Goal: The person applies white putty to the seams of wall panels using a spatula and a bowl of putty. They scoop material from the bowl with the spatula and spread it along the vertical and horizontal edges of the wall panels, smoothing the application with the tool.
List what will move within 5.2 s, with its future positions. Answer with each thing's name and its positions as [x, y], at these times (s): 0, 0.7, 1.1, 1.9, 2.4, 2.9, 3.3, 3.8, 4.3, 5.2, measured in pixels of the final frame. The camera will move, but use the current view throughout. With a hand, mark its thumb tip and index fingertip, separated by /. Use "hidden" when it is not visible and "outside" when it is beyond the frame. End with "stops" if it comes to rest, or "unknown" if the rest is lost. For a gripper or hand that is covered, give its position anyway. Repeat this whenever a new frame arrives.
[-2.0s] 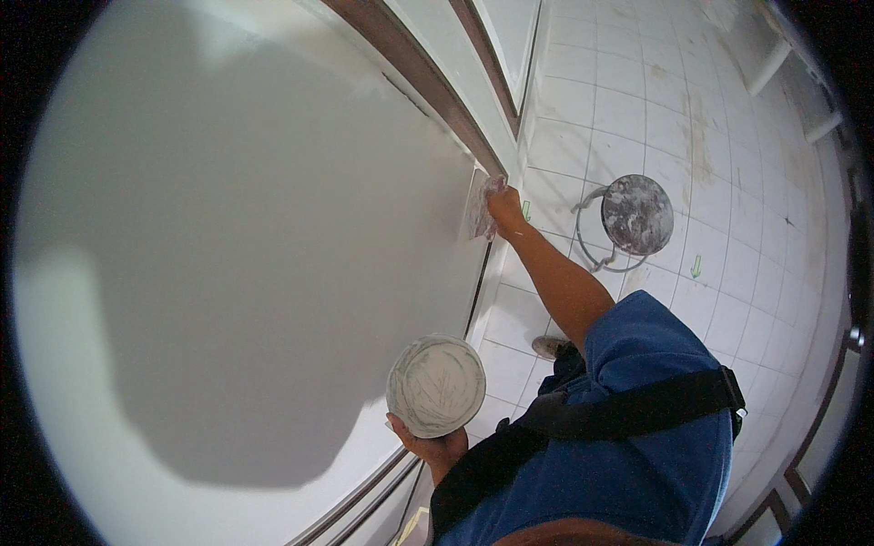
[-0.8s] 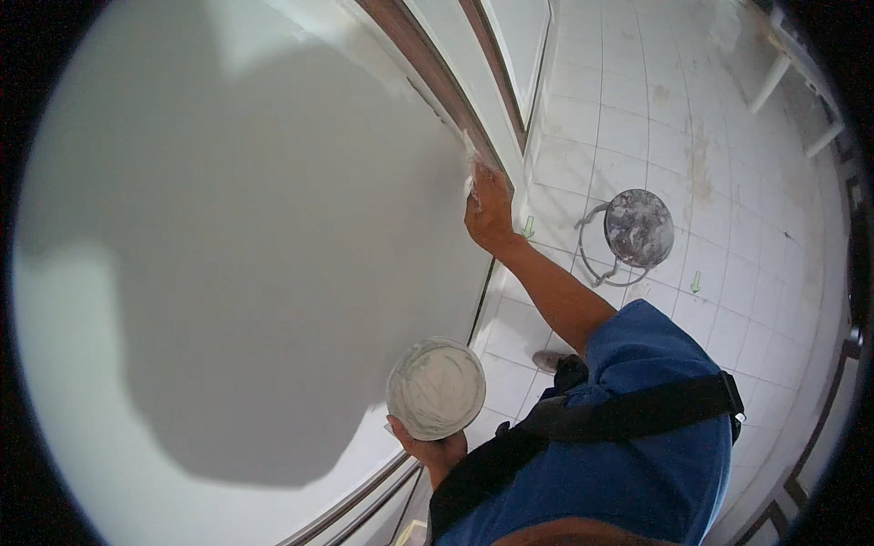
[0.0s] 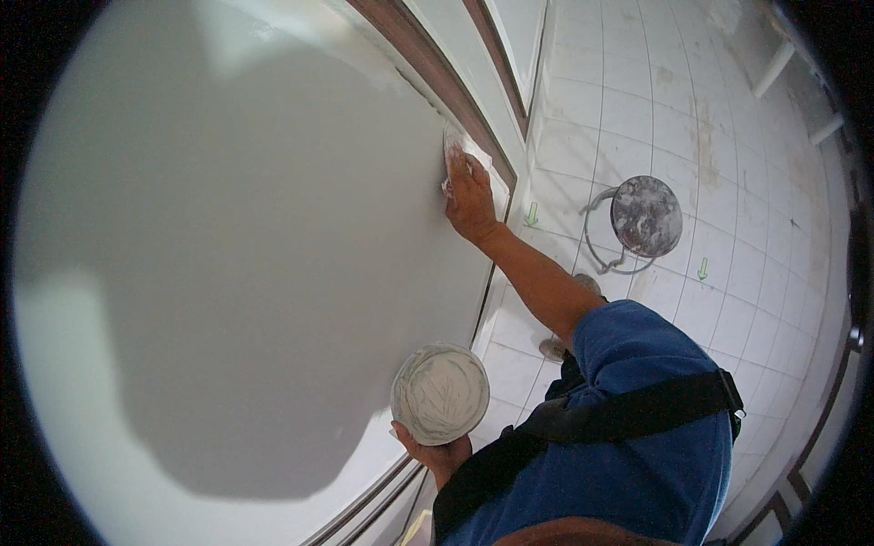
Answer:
round metal bowl of putty: [440, 394] [441, 395] [443, 392] [442, 391] [443, 385] [443, 373] [435, 362] [416, 408] [427, 425] [431, 408]
wide putty-smeared red scraper: [456, 161] [476, 199] [503, 229] [480, 185] [445, 113] [576, 321] [476, 344] [485, 319] [528, 383] [531, 363]
small metal putty knife: hidden hidden hidden [395, 430] [397, 429] [382, 423] [380, 421] [403, 463] [419, 487] [399, 473]
left hand: [392, 424]/[411, 388] [390, 425]/[412, 390] [391, 423]/[414, 387] [392, 424]/[411, 385] [396, 417]/[408, 378] [390, 420]/[407, 363] [422, 429]/[402, 354] [489, 460]/[387, 387] [500, 479]/[377, 414] [470, 491]/[391, 392]
right hand: [456, 188]/[452, 151] [479, 224]/[478, 188] [502, 221]/[499, 216] [482, 161]/[481, 157] [471, 74]/[459, 66] [614, 326]/[590, 280] [547, 360]/[500, 340] [473, 372]/[440, 348] [497, 396]/[462, 378] [507, 381]/[486, 332]

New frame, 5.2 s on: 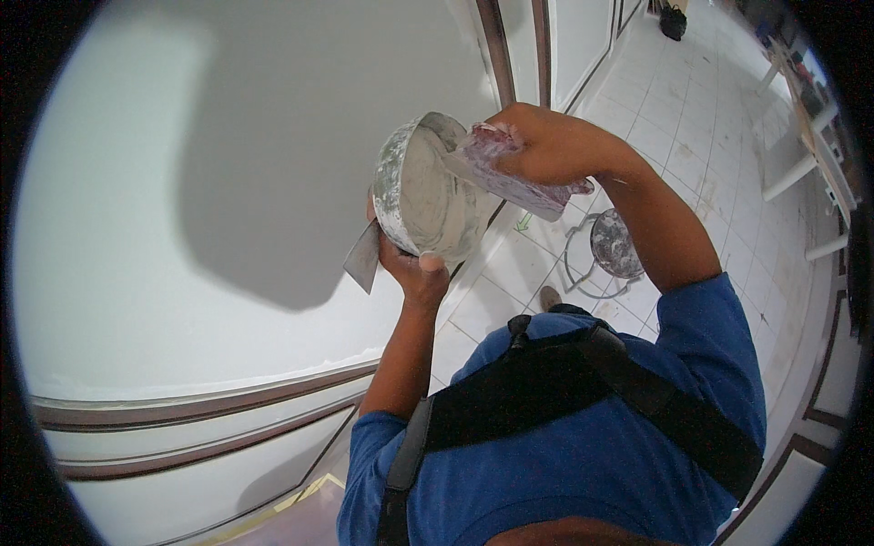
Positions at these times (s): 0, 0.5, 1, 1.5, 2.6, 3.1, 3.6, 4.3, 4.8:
round metal bowl of putty: [426, 188] [417, 190] [426, 191] [432, 190] [425, 190] [427, 188] [421, 189] [419, 171] [417, 235]
wide putty-smeared red scraper: [512, 176] [486, 229] [465, 192] [476, 167] [467, 195] [483, 174] [477, 209] [468, 196] [534, 149]
small metal putty knife: [363, 257] [365, 258] [354, 255] [357, 254] [357, 254] [355, 253] [355, 255] [352, 236] [347, 286]
left hand: [431, 267]/[388, 196] [445, 261]/[386, 193] [389, 266]/[391, 200] [372, 270]/[391, 200] [396, 261]/[389, 198] [410, 256]/[392, 198] [421, 257]/[384, 197] [426, 234]/[380, 182] [394, 285]/[374, 246]
right hand: [494, 170]/[487, 149] [458, 217]/[453, 202] [483, 206]/[463, 187] [487, 194]/[456, 176] [485, 202]/[450, 183] [493, 190]/[460, 170] [492, 203]/[457, 190] [486, 201]/[458, 183] [545, 132]/[540, 128]

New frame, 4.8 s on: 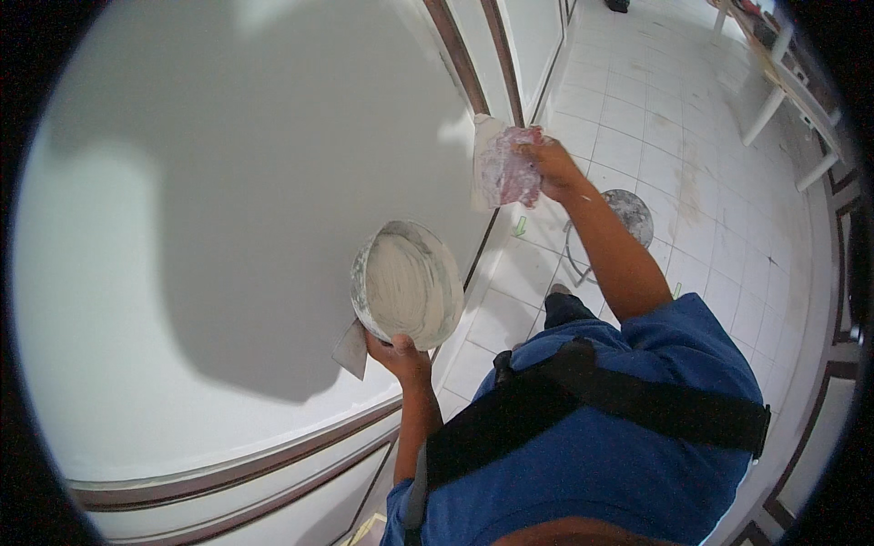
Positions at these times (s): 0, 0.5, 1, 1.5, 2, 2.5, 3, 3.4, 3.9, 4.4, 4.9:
round metal bowl of putty: [407, 285] [403, 306] [407, 299] [408, 300] [408, 297] [411, 297] [400, 284] [402, 283] [405, 281] [408, 278] [401, 284]
wide putty-smeared red scraper: [505, 164] [478, 142] [464, 134] [435, 80] [465, 100] [435, 284] [419, 258] [430, 247] [412, 281] [435, 294] [425, 259]
small metal putty knife: [351, 349] [353, 364] [359, 358] [363, 358] [360, 355] [366, 348] [345, 349] [353, 350] [360, 342] [367, 331] [362, 343]
left hand: [394, 343]/[370, 302] [385, 345]/[367, 325] [387, 342]/[378, 319] [390, 345]/[383, 319] [383, 348]/[379, 316] [388, 342]/[391, 305] [369, 347]/[372, 291] [377, 350]/[372, 297] [394, 339]/[376, 306] [404, 321]/[381, 294] [404, 335]/[374, 298]
right hand: [513, 144]/[507, 140] [484, 127]/[480, 126] [470, 115]/[468, 113] [430, 51]/[431, 54] [472, 60]/[464, 70] [440, 292]/[416, 277] [441, 269]/[420, 255] [438, 259]/[421, 245] [444, 276]/[416, 269] [457, 292]/[427, 294] [461, 273]/[429, 273]

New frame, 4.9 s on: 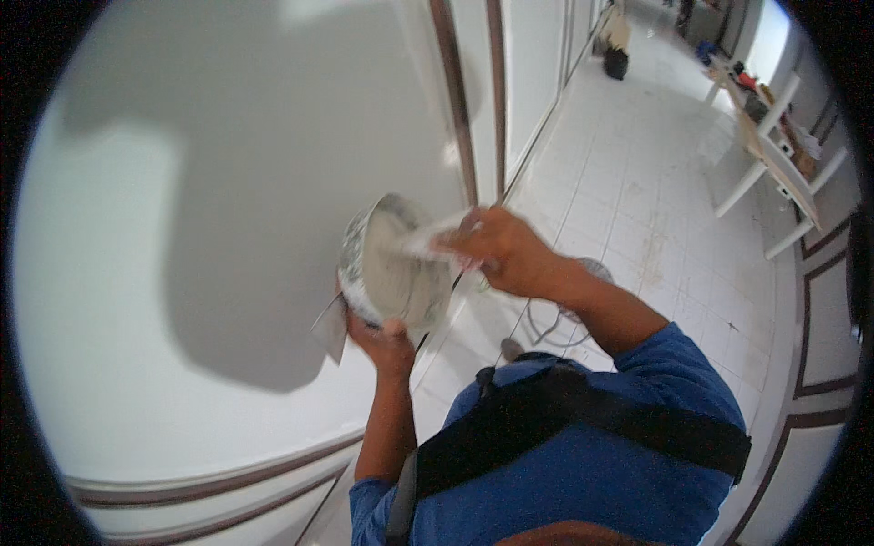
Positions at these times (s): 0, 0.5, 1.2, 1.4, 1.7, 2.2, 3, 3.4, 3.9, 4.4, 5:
round metal bowl of putty: [395, 265] [395, 262] [396, 261] [388, 260] [389, 261] [391, 261] [373, 292] [375, 300] [373, 309] [376, 306] [370, 315]
wide putty-smeared red scraper: [433, 239] [429, 249] [430, 234] [428, 283] [423, 271] [446, 271] [469, 131] [455, 128] [446, 139] [443, 184] [450, 183]
small metal putty knife: [330, 328] [330, 336] [329, 339] [326, 340] [329, 343] [333, 343] [323, 362] [324, 365] [319, 375] [320, 374] [317, 381]
left hand: [392, 322]/[352, 279] [394, 336]/[348, 279] [401, 342]/[344, 276] [404, 340]/[337, 281] [416, 340]/[336, 276] [425, 338]/[336, 273] [369, 333]/[326, 317] [376, 342]/[326, 322] [370, 352]/[325, 331] [373, 354]/[321, 332] [370, 362]/[319, 343]
right hand: [468, 265]/[435, 255] [468, 271]/[436, 257] [476, 261]/[443, 243] [476, 279]/[440, 269] [476, 272]/[439, 258] [474, 273]/[446, 265] [472, 156]/[476, 131] [451, 157]/[458, 125] [438, 157]/[448, 130] [441, 196]/[447, 168] [467, 164]/[465, 163]

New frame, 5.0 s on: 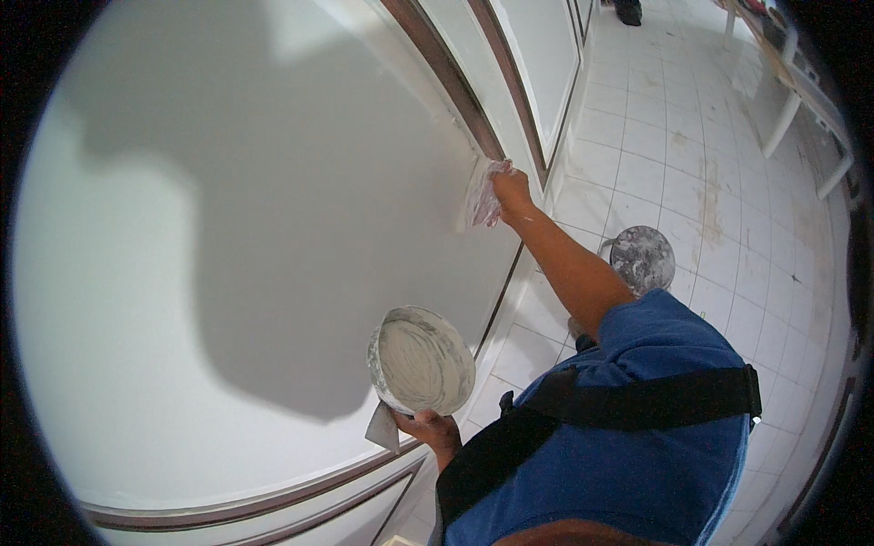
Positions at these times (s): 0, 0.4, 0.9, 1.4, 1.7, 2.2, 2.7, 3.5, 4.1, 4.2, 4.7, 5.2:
wide putty-smeared red scraper: [482, 194] [470, 153] [503, 122] [473, 134] [472, 137] [483, 171] [498, 223] [484, 180] [477, 113] [496, 118] [485, 160] [482, 158]
left hand: [422, 413]/[381, 388] [415, 406]/[395, 382] [416, 405]/[393, 380] [416, 414]/[383, 387] [417, 414]/[383, 390] [414, 421]/[391, 391] [416, 414]/[392, 384] [414, 418]/[393, 380] [414, 419]/[397, 379] [413, 418]/[394, 380] [413, 418]/[396, 383] [410, 421]/[396, 393]
right hand: [495, 171]/[493, 169] [476, 125]/[474, 122] [500, 137]/[502, 116] [471, 163]/[471, 129] [467, 165]/[469, 132] [475, 187]/[479, 160] [498, 205]/[499, 193] [495, 154]/[494, 153] [481, 112]/[477, 93] [497, 135]/[494, 110] [482, 186]/[486, 155] [473, 184]/[479, 152]

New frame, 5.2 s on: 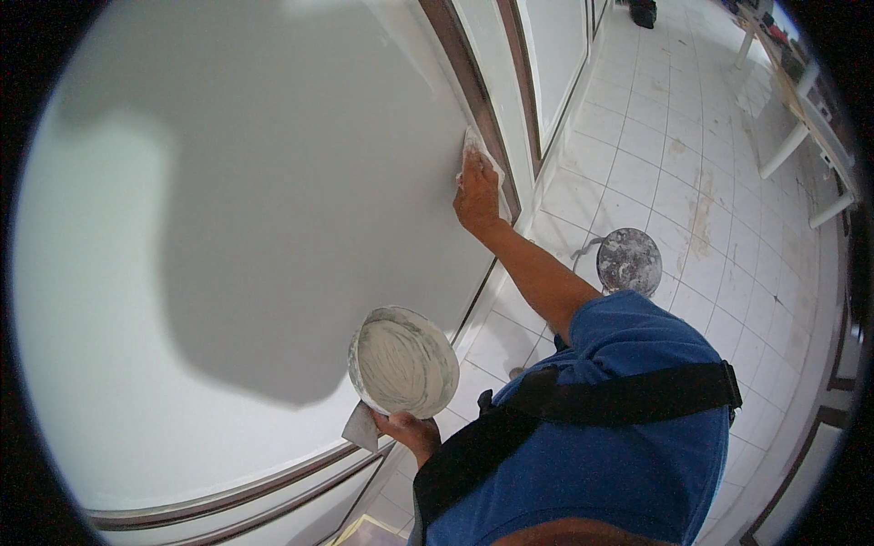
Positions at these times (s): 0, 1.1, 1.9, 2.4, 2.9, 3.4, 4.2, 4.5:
wide putty-smeared red scraper: [472, 154] [487, 204] [460, 134] [496, 118] [466, 128] [463, 136] [487, 201] [487, 200]
left hand: [386, 421]/[372, 389] [387, 423]/[373, 389] [395, 416]/[378, 379] [388, 413]/[378, 378] [388, 419]/[371, 384] [386, 420]/[373, 387] [388, 393]/[380, 368] [389, 402]/[377, 380]
right hand: [461, 180]/[470, 148] [492, 190]/[492, 182] [472, 102]/[469, 97] [493, 134]/[496, 110] [457, 154]/[465, 121] [452, 156]/[461, 124] [492, 186]/[496, 175] [496, 201]/[494, 195]

